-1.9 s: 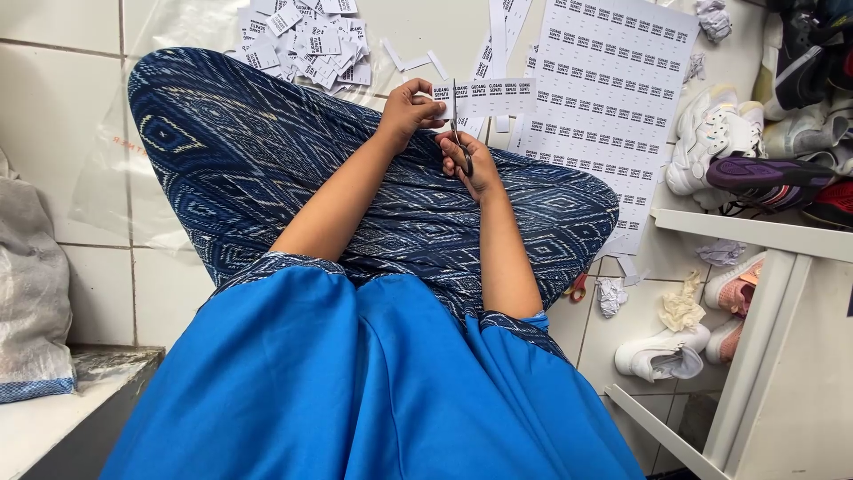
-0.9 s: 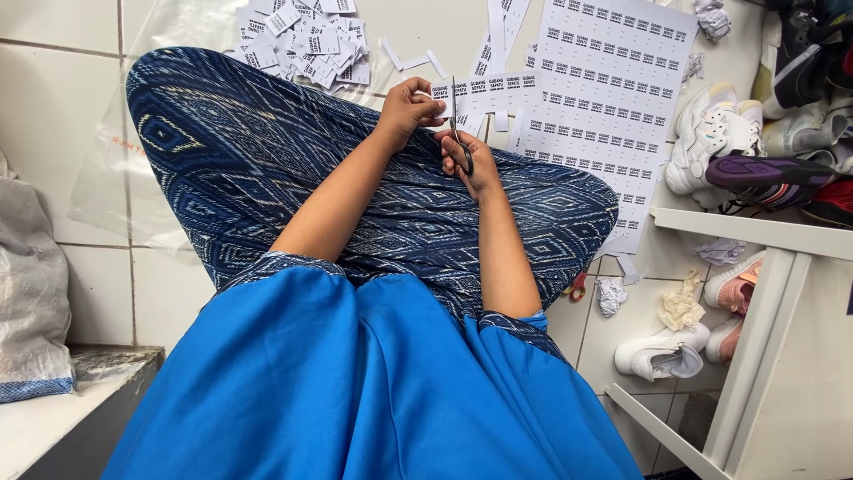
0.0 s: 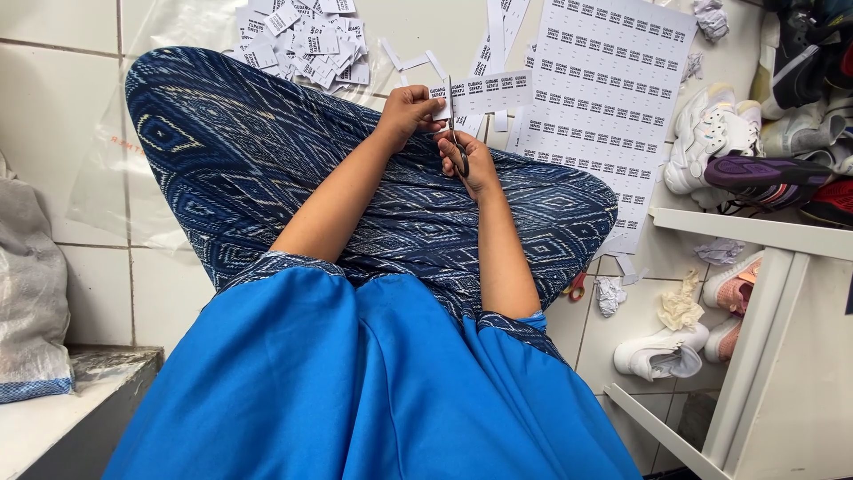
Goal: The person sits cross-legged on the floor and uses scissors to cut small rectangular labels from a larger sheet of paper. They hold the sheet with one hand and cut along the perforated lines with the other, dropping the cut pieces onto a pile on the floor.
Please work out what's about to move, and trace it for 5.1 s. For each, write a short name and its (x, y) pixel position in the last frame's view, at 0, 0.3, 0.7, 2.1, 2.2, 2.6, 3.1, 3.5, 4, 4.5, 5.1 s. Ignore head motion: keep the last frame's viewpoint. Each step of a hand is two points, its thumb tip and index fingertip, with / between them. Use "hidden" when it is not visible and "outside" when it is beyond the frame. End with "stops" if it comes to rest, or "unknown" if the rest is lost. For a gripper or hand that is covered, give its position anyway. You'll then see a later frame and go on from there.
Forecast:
black-handled scissors: (454, 135) (453, 135) (454, 136) (458, 136) (457, 136) (459, 136) (461, 135) (491, 128) stops
printed label strip: (482, 95) (482, 97) (482, 100) (482, 111) (481, 111) (487, 112) (482, 116) (482, 116) (482, 118) (475, 101) (470, 76)
small paper label: hidden hidden hidden (446, 112) (447, 112) (447, 114) (328, 37) (324, 39) hidden hidden hidden
left hand: (445, 101)/(424, 110) (446, 103)/(424, 112) (447, 105)/(423, 112) (449, 115)/(438, 118) (449, 114)/(439, 117) (451, 115)/(440, 118) (342, 45)/(319, 43) (427, 104)/(419, 82) (443, 140)/(442, 107) (438, 121)/(440, 104) (428, 93)/(427, 81)
right hand: (437, 140)/(435, 137) (438, 140)/(436, 141) (438, 141)/(435, 139) (440, 133)/(441, 140) (440, 133)/(442, 141) (439, 136)/(444, 142) (439, 141)/(443, 137) (472, 124)/(474, 122) (462, 126)/(466, 122) (458, 131)/(464, 118) (464, 130)/(467, 115)

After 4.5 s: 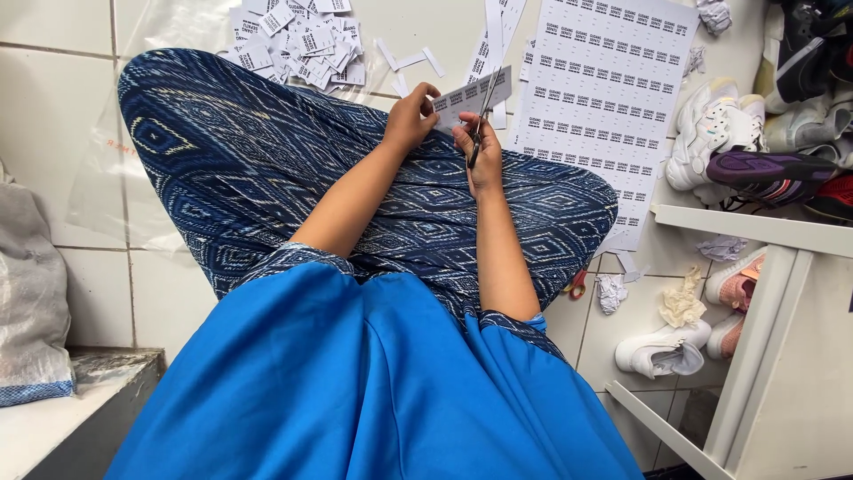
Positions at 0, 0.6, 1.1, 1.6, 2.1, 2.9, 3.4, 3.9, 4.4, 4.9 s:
black-handled scissors: (478, 128) (482, 126) (523, 138) (526, 139) (525, 138) (475, 126) (447, 138) (446, 135) stops
printed label strip: (472, 97) (467, 72) (482, 106) (485, 110) (482, 108) (456, 53) (452, 65) (458, 75) (467, 76) (472, 85)
left hand: (436, 117)/(437, 100) (425, 89)/(424, 77) (436, 101)/(437, 95) (441, 108)/(441, 101) (435, 105)/(439, 97) (410, 76)/(409, 76) (406, 62)/(407, 73) (422, 80)/(413, 85) (433, 89)/(420, 88) (440, 98)/(428, 88)
right hand: (455, 128)/(461, 115) (462, 127)/(464, 111) (501, 122)/(516, 125) (505, 126)/(522, 133) (503, 123)/(524, 131) (449, 125)/(462, 114) (424, 146)/(432, 143) (425, 144)/(429, 140) (431, 139)/(431, 134) (434, 136)/(432, 131)

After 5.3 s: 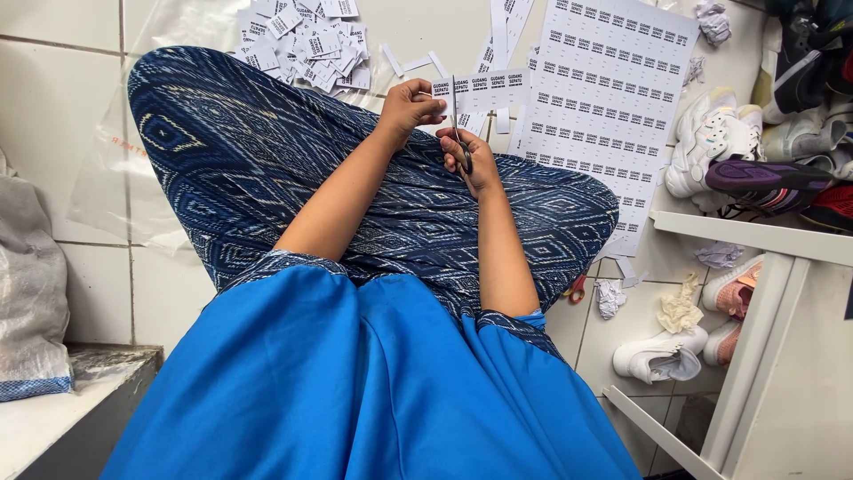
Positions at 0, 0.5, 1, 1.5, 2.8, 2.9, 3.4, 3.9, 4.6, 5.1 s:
printed label strip: (480, 91) (480, 91) (481, 92) (480, 92) (480, 94) (478, 93) (479, 99) (475, 102) (480, 105) (471, 109)
left hand: (446, 104)/(434, 94) (447, 103)/(434, 93) (447, 104)/(434, 94) (447, 103)/(433, 94) (447, 99)/(428, 109) (447, 99)/(429, 108) (449, 103)/(428, 110) (449, 105)/(429, 111) (452, 107)/(433, 113) (439, 92)/(430, 102)

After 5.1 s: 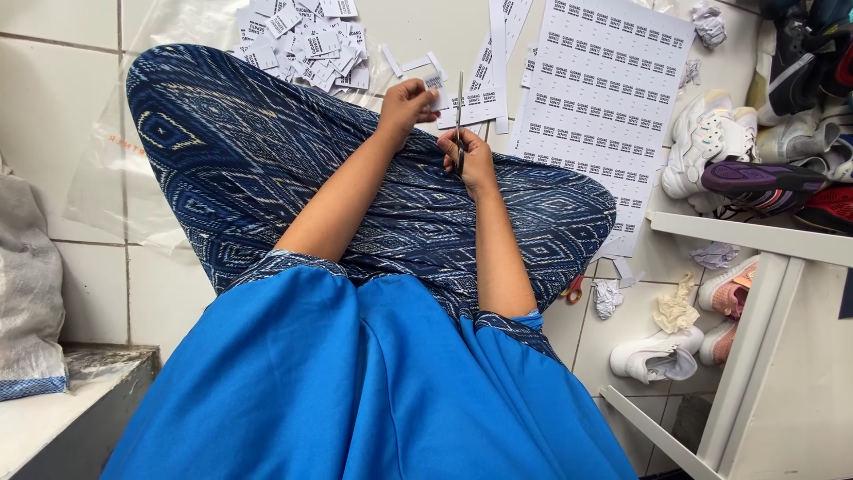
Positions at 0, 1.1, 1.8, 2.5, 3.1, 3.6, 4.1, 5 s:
black-handled scissors: (458, 135) (472, 135) (468, 133) (474, 129) (475, 132) (473, 130) (463, 135) (464, 132)
printed label strip: (469, 109) (463, 112) (451, 104) (447, 75) (449, 88) (441, 83) (432, 77) (425, 86)
left hand: (437, 92)/(428, 102) (440, 135)/(445, 129) (428, 99)/(424, 98) (419, 88)/(416, 77) (415, 88)/(420, 72) (418, 88)/(413, 54) (451, 99)/(451, 104) (452, 106)/(445, 103)
right hand: (437, 138)/(442, 139) (447, 129)/(456, 128) (440, 138)/(451, 125) (449, 130)/(459, 125) (457, 125)/(460, 121) (453, 127)/(452, 120) (443, 134)/(443, 121) (451, 129)/(446, 124)

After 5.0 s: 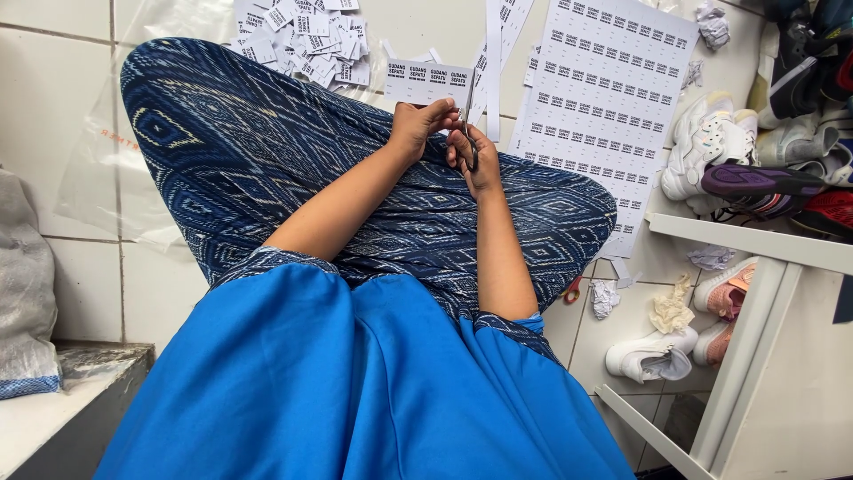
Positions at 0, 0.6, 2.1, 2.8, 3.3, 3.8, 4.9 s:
black-handled scissors: (467, 131) (467, 130) (469, 129) (468, 131) (473, 131) (499, 129) (516, 131)
printed label strip: (428, 83) (428, 79) (431, 82) (431, 85) (431, 86) (472, 86) (461, 111)
right hand: (453, 127)/(448, 122) (451, 130)/(447, 121) (455, 128)/(451, 124) (453, 127)/(451, 135) (457, 124)/(455, 135) (474, 123)/(484, 121) (486, 125)/(501, 125)

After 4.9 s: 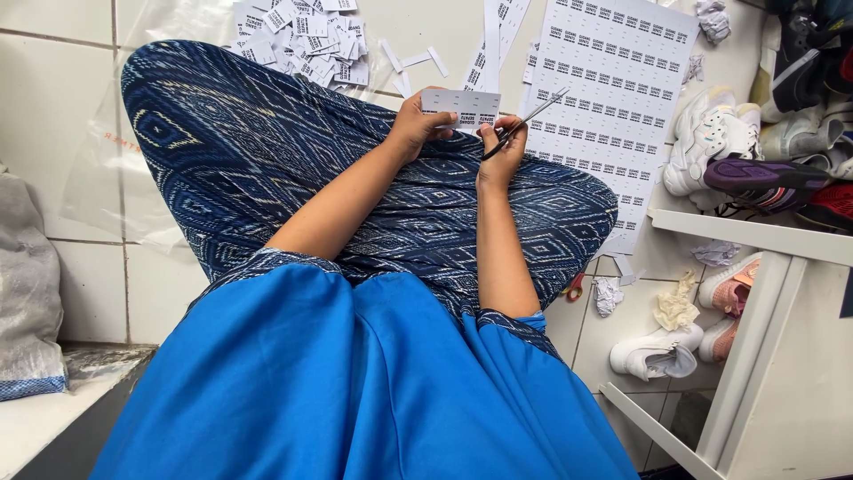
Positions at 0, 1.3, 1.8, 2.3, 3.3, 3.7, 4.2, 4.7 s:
black-handled scissors: (516, 128) (461, 128) stops
printed label strip: (460, 109) (442, 86) stops
left hand: (458, 117)/(449, 99) (441, 89)/(431, 77) stops
right hand: (485, 123)/(501, 123) (444, 134)/(442, 125) (443, 133)/(442, 124) (444, 133)/(443, 123) (447, 132)/(444, 126) (446, 132)/(443, 127) (445, 131)/(443, 132) (444, 133)/(446, 137)

